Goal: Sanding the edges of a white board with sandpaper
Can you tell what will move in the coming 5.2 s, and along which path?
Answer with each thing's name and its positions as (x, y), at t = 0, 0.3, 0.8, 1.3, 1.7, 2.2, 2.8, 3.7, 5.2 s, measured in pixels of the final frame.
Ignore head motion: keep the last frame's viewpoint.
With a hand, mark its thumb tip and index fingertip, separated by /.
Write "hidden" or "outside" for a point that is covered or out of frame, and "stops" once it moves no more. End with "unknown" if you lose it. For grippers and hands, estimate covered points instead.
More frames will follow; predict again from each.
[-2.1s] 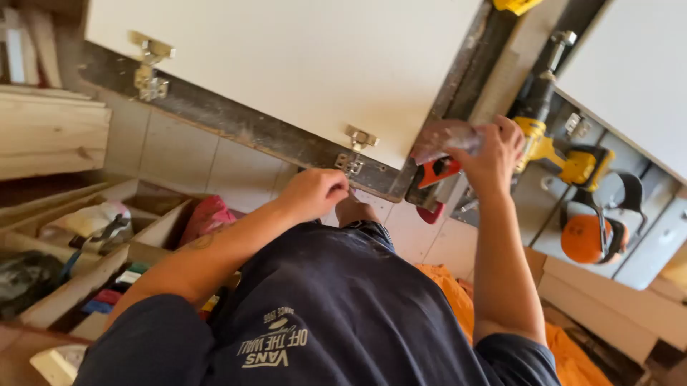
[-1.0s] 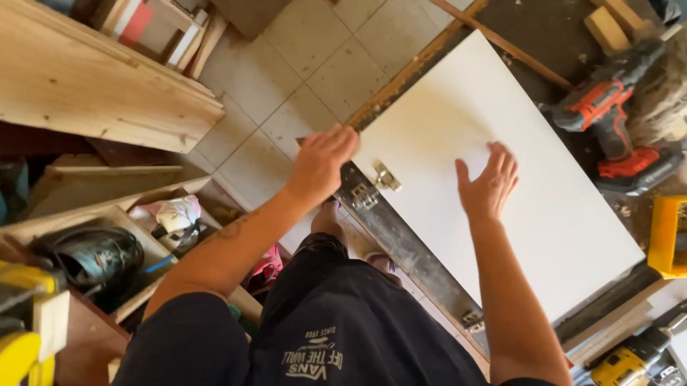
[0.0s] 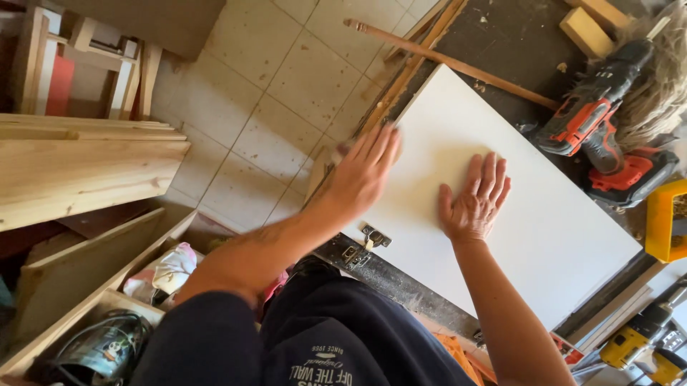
reddish-brown sandpaper piece: (363, 145) (355, 159) (386, 126) (394, 116) (314, 237) (287, 208) (307, 231) (318, 197) (428, 109)
white board with hinges: (478, 204) (481, 205) (481, 208) (482, 209) (486, 204) (493, 218) (480, 214) (459, 236) (483, 250)
left hand: (381, 158)/(397, 134) (369, 173)/(388, 150) (403, 146)/(422, 121) (408, 132)/(429, 111) (307, 253)/(340, 230) (272, 234)/(280, 203) (302, 220)/(313, 218) (311, 212)/(317, 191) (424, 121)/(457, 105)
right hand: (442, 186)/(478, 157) (443, 187)/(479, 156) (442, 188)/(477, 156) (444, 185)/(481, 156) (450, 186)/(484, 159) (309, 175)/(306, 131) (532, 177)/(568, 174) (563, 240)/(606, 227) (512, 266)/(549, 239)

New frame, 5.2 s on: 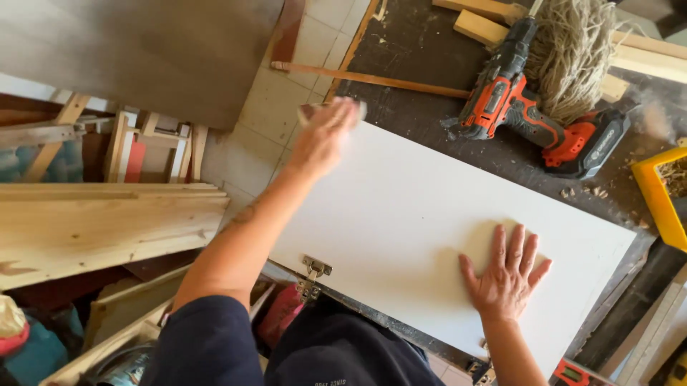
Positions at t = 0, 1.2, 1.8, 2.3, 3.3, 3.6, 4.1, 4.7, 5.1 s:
reddish-brown sandpaper piece: (331, 113) (408, 139) (420, 148) (547, 204) (599, 224) (602, 230) (592, 218) (437, 160) (393, 144)
white board with hinges: (435, 247) (440, 241) (450, 253) (450, 254) (446, 258) (434, 251) (444, 253) (452, 256) (449, 255)
left hand: (331, 124)/(356, 105) (413, 155)/(425, 139) (433, 161)/(441, 143) (562, 220)/(576, 206) (628, 248)/(622, 226) (610, 256)/(632, 236) (621, 240)/(615, 219) (444, 175)/(457, 152) (413, 165)/(422, 144)
right hand: (462, 258)/(502, 227) (462, 258)/(502, 229) (459, 268)/(490, 235) (462, 287)/(476, 236) (465, 270)/(482, 234) (444, 281)/(470, 238) (465, 281)/(473, 243) (457, 282)/(479, 239) (455, 277)/(475, 238)

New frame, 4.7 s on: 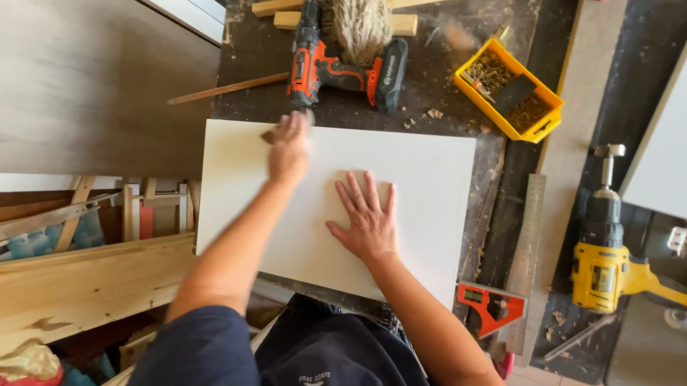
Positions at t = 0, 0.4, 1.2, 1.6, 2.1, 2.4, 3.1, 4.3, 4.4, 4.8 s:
reddish-brown sandpaper piece: (287, 129) (258, 128) (219, 126) (164, 137) (249, 128) (191, 127) (454, 138) (446, 204) (442, 211) (421, 193)
white board with hinges: (335, 209) (321, 206) (299, 204) (296, 201) (300, 199) (297, 199) (367, 192) (377, 206) (378, 207) (373, 213)
left hand: (299, 139)/(304, 117) (284, 142)/(285, 121) (233, 133)/(236, 113) (184, 139)/(177, 123) (247, 136)/(245, 125) (190, 144)/(183, 123) (452, 152)/(475, 140) (435, 215)/(465, 218) (431, 229)/(461, 233) (415, 215)/(439, 206)
right hand: (327, 227)/(338, 184) (329, 224)/(336, 184) (325, 220)/(336, 182) (328, 219)/(338, 181) (331, 220)/(339, 183) (340, 216)/(349, 176) (354, 269)/(377, 235) (349, 276)/(369, 244) (349, 274)/(370, 244) (462, 317)/(532, 312)

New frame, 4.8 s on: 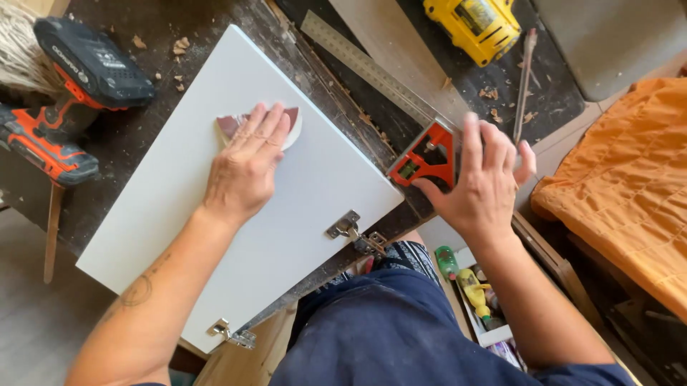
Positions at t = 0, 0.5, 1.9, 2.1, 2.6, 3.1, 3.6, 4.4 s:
reddish-brown sandpaper piece: (260, 128) (267, 127) (307, 116) (245, 53) (257, 270) (342, 328) (312, 302) (332, 278)
white board with hinges: (238, 195) (238, 195) (246, 192) (247, 204) (246, 225) (246, 225) (250, 220) (248, 216)
red combination square with steel ruler: (428, 159) (518, 84) (529, 82) stops
left hand: (283, 151)/(289, 119) (280, 146)/(295, 119) (316, 145)/(342, 120) (262, 63)/(277, 40) (239, 280)/(237, 254) (347, 329)/(327, 322) (318, 289)/(296, 297) (349, 266)/(338, 256)
right hand: (425, 184)/(467, 116) (521, 108)/(577, 67) (337, 271)/(315, 250) (341, 271)/(320, 251) (376, 156)/(373, 159) (359, 204)/(346, 209) (267, 234)/(230, 218) (266, 232)/(228, 218)

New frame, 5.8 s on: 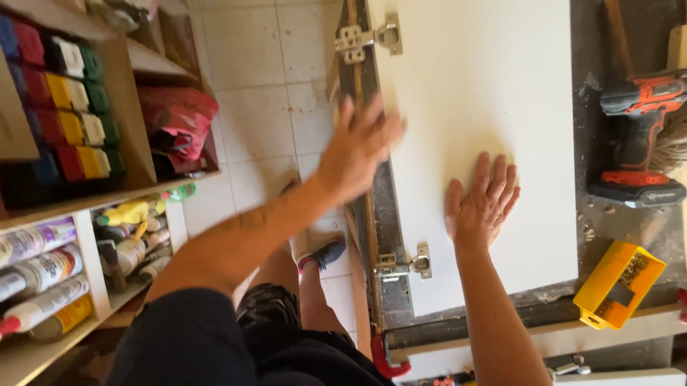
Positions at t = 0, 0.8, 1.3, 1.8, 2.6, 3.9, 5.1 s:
reddish-brown sandpaper piece: (360, 118) (376, 146) (365, 71) (388, 212) (387, 220) (293, 91) outside
white board with hinges: (481, 134) (481, 141) (482, 144) (480, 156) (485, 179) (472, 112) (474, 69)
left hand: (378, 145)/(408, 122) (393, 178)/(414, 172) (377, 105)/(407, 85) (394, 248)/(421, 242) (388, 255)/(415, 257) (281, 98)/(296, 82) (359, 21)/(379, 11)
right hand: (456, 181)/(488, 155) (457, 181)/(489, 154) (453, 185)/(488, 157) (456, 180)/(489, 155) (457, 177)/(490, 154) (364, 114)/(418, 81) (416, 49)/(452, 18)

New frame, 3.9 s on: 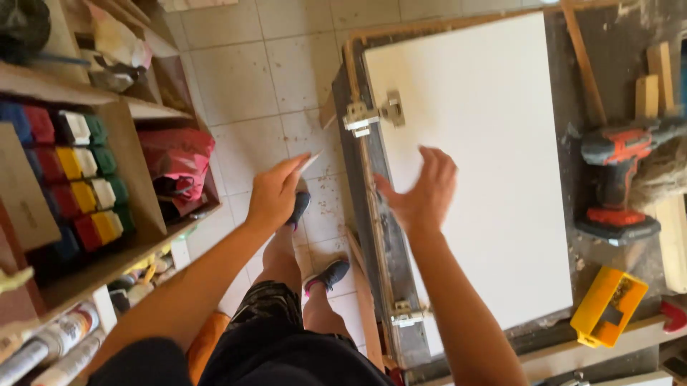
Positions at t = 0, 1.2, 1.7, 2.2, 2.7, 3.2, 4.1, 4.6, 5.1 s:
reddish-brown sandpaper piece: (307, 163) (353, 58) (355, 52) (348, 67) (355, 89) (367, 123) (348, 65) (347, 172) (333, 178)
white board with hinges: (472, 177) (470, 134) (472, 135) (470, 128) (467, 130) (468, 131) (468, 139) (463, 129) (473, 214)
left hand: (296, 171)/(309, 155) (363, 96)/(381, 90) (360, 89)/(375, 89) (361, 92)/(378, 82) (371, 117)/(383, 120) (375, 154)/(388, 151) (364, 98)/(382, 98) (340, 199)/(362, 199) (331, 190)/(343, 186)
right hand: (373, 178)/(421, 149) (416, 117)/(446, 87) (412, 121)/(446, 88) (414, 116)/(446, 85) (412, 120)/(446, 86) (416, 123)/(447, 86) (414, 124)/(447, 88) (412, 115)/(446, 87) (407, 173)/(420, 148)

